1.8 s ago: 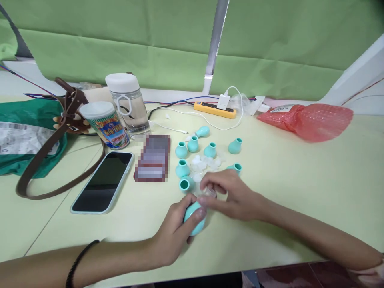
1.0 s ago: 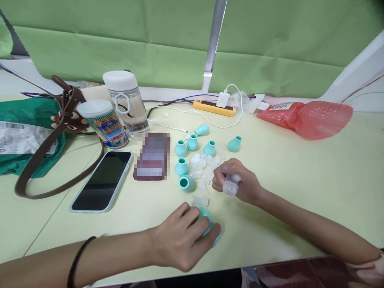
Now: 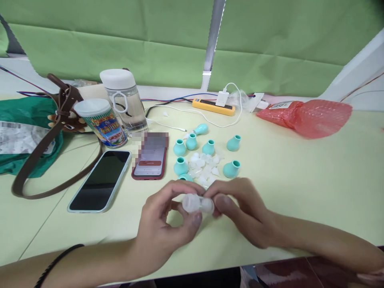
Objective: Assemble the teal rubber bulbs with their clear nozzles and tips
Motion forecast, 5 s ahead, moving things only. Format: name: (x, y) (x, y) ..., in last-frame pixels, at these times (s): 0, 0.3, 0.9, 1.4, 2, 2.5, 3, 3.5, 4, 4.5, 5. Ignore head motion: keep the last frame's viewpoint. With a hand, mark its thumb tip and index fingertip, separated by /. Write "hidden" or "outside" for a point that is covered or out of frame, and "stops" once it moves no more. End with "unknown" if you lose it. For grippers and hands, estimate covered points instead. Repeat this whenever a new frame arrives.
teal rubber bulb: (201, 128) (201, 128) (201, 128) (201, 128) (201, 128) (201, 128) (201, 128) (196, 127) (197, 140) (211, 216) (212, 222)
clear plastic nozzle: (196, 203) (196, 199) (196, 195) (196, 195) (196, 187) (200, 166) hidden hidden hidden hidden hidden
clear plastic nozzle: hidden hidden hidden hidden hidden hidden hidden hidden (210, 116) (229, 205) (233, 207)
translucent white tip: hidden hidden hidden hidden hidden hidden hidden hidden (220, 97) (261, 200) hidden
left hand: (202, 213)/(200, 201) (202, 211)/(204, 196) (202, 202)/(200, 191) (203, 198)/(198, 189) (198, 195)/(199, 184) (200, 168)/(201, 159) (208, 164)/(206, 158) (223, 199)/(223, 196) (209, 172)/(196, 136) (236, 218)/(232, 212) (230, 223)/(232, 221)
right hand: (209, 202)/(207, 214) (213, 217)/(206, 208) (215, 201)/(212, 211) (220, 196)/(221, 208) (215, 163)/(209, 166) (221, 140)/(219, 141) (203, 131)/(197, 128) (199, 133)/(192, 124) (203, 131)/(205, 127) (239, 190)/(267, 203) (218, 144)/(235, 155)

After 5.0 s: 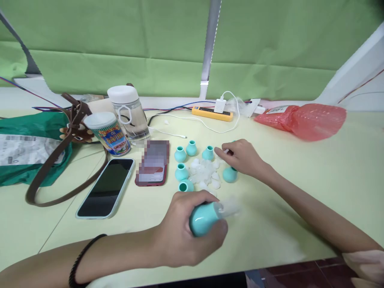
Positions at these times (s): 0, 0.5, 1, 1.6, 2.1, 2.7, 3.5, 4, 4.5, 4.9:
teal rubber bulb: (204, 218) (205, 204) (219, 224) (202, 153) (195, 152) stops
clear plastic nozzle: (227, 208) (227, 191) (239, 167) (215, 162) (209, 183) (209, 197) (207, 197) (206, 194) (196, 164) hidden
left hand: (225, 222)/(226, 220) (225, 206)/(220, 208) (240, 236)/(239, 217) (209, 166)/(216, 149) (214, 188)/(212, 177) (211, 189)/(200, 172) (213, 185)/(199, 173) (212, 183)/(198, 171) (197, 166)/(201, 165) (200, 165)/(208, 165)
right hand: (216, 150)/(232, 160) (214, 191)/(231, 196) (225, 161)/(242, 174) (214, 154)/(221, 174) (224, 176)/(220, 175) (223, 200)/(216, 197) (227, 202)/(226, 211) (222, 181)/(224, 188) (213, 163)/(211, 165) (219, 155)/(216, 157)

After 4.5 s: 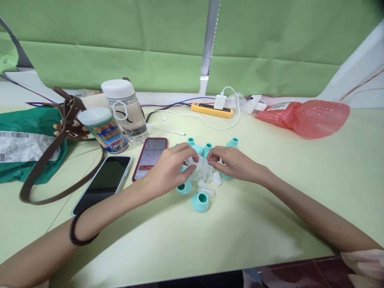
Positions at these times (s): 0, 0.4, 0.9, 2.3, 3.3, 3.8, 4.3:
teal rubber bulb: (200, 202) (200, 202) (200, 202) (188, 199) (186, 202) stops
teal rubber bulb: (184, 187) (184, 187) (184, 187) (184, 187) (166, 190) (125, 209) (125, 209)
clear plastic nozzle: hidden hidden hidden hidden (208, 169) (198, 198) (176, 163)
left hand: (195, 164)/(199, 163) (198, 163)/(206, 164) (190, 220)/(193, 222) (188, 209)/(197, 202) (189, 217)/(192, 211) (202, 212)/(201, 192) (181, 163)/(176, 156)
right hand: (212, 161)/(210, 163) (218, 153)/(215, 155) (216, 185)/(212, 180) (207, 179)/(203, 172) (209, 175)/(208, 170) (205, 205)/(212, 210) (203, 170)/(200, 171)

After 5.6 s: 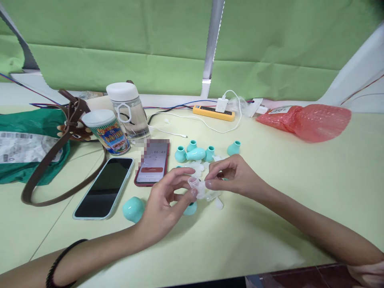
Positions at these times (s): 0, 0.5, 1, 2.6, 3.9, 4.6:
teal rubber bulb: (190, 209) (190, 209) (190, 209) (189, 204) (229, 159) (229, 159)
teal rubber bulb: (133, 210) (133, 210) (133, 210) (154, 218) hidden (210, 202)
clear plastic nozzle: (196, 187) (199, 188) (194, 185) hidden hidden (225, 177)
left hand: (198, 190)/(196, 174) (196, 194)/(202, 176) (198, 195)/(200, 175) (160, 219)/(169, 217) unknown
right hand: (206, 190)/(206, 186) (209, 190)/(210, 191) (202, 195)/(201, 188) (195, 213)/(192, 190) (241, 164)/(225, 152) (224, 184)/(222, 178)

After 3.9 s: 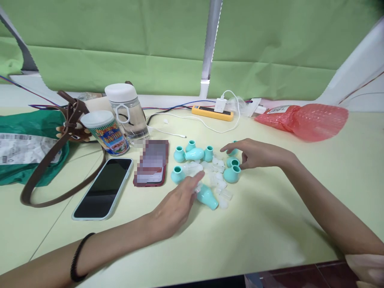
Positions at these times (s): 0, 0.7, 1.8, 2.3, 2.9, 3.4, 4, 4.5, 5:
teal rubber bulb: hidden (208, 201) (185, 209) (185, 211) (184, 212) (184, 213) (184, 208) (187, 211) (177, 201)
clear plastic nozzle: hidden (222, 177) (203, 203) (203, 205) (201, 206) (201, 214) (200, 203) (203, 209) (189, 196)
right hand: (239, 164)/(223, 152) (222, 183)/(220, 177) (212, 210)/(203, 204) (208, 211)/(203, 213) (203, 209)/(197, 210) (207, 221)/(198, 216) (197, 205)/(197, 205) (195, 202)/(201, 208) (224, 195)/(234, 198)

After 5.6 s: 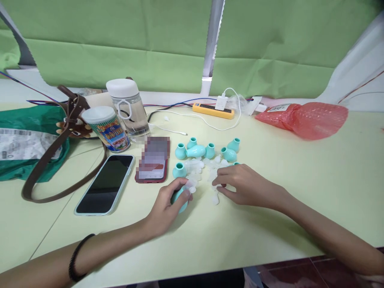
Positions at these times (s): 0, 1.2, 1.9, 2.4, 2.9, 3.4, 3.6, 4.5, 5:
teal rubber bulb: (181, 200) (178, 204) (182, 211) (199, 196) (250, 141) stops
clear plastic nozzle: (190, 186) (195, 196) (196, 205) (214, 177) (257, 132) stops
translucent white tip: (216, 186) (208, 191) (206, 202) (221, 165) (261, 127) stops
left hand: (190, 191)/(192, 194) (197, 207)/(195, 192) (197, 213)/(203, 198) (196, 215)/(195, 184) (192, 207)/(203, 205) (191, 206)/(202, 205) (191, 205)/(202, 205) (191, 208)/(198, 209) (189, 198)/(190, 195)
right hand: (221, 185)/(216, 187) (211, 201)/(206, 189) (210, 211)/(201, 206) (224, 169)/(220, 165) (265, 121)/(269, 128) unknown

